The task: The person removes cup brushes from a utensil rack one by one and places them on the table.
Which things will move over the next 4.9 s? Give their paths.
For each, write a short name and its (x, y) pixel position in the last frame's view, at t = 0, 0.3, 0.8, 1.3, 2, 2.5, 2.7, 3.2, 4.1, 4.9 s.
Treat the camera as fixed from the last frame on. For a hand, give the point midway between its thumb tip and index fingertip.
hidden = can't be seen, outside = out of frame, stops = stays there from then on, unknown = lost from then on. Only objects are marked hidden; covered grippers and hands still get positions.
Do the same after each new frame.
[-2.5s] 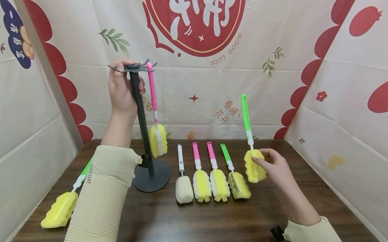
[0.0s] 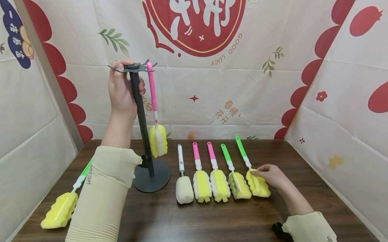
green-handled yellow sponge brush: (250, 168) (251, 169) (251, 171) (251, 172) (244, 174) stops
right hand: (261, 172) (262, 174) (261, 174) (261, 173) (260, 165) (251, 160) (248, 161) (242, 160) (223, 147) (208, 142)

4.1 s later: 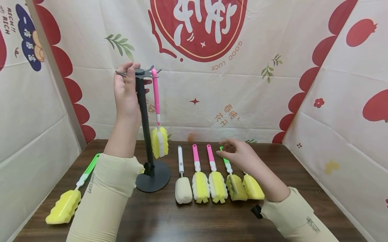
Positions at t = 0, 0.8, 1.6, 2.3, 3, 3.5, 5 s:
left hand: (139, 66) (146, 68) (149, 68) (150, 69) (150, 69) (148, 70) (148, 72)
right hand: (224, 149) (210, 144) (198, 140) (188, 136) (178, 138) (174, 140) (161, 141)

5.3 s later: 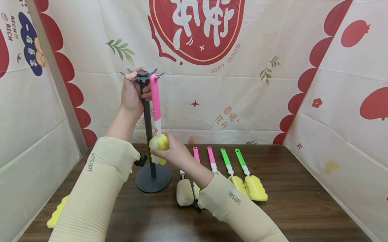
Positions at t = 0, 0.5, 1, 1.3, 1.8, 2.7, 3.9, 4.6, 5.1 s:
pink-handled yellow and white sponge brush: (158, 124) (159, 124) (160, 124) (161, 123) (162, 122) (171, 124) (185, 125) (193, 127) (201, 129)
right hand: (162, 144) (164, 145) (165, 144) (165, 143) (166, 142) (175, 144) (188, 145) (198, 145) (204, 147)

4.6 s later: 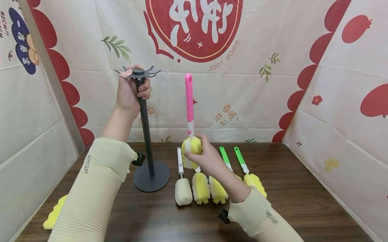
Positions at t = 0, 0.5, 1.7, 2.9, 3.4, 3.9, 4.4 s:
pink-handled yellow and white sponge brush: (191, 126) (199, 128) (211, 135) (232, 139) (239, 140) (247, 141) (264, 141)
right hand: (196, 144) (202, 146) (217, 152) (236, 156) (243, 157) (253, 157) (268, 157)

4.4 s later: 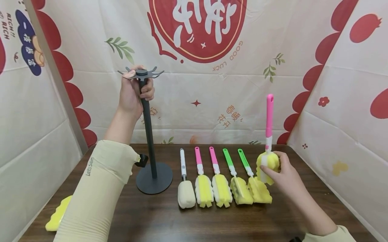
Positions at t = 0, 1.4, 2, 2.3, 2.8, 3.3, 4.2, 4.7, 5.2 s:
pink-handled yellow and white sponge brush: (269, 143) (276, 147) (275, 151) (275, 153) (275, 158) (273, 161) (272, 164) (270, 167) (269, 168)
right hand: (273, 160) (283, 163) (284, 166) (285, 168) (286, 170) (284, 173) (284, 175) (282, 177) (281, 178)

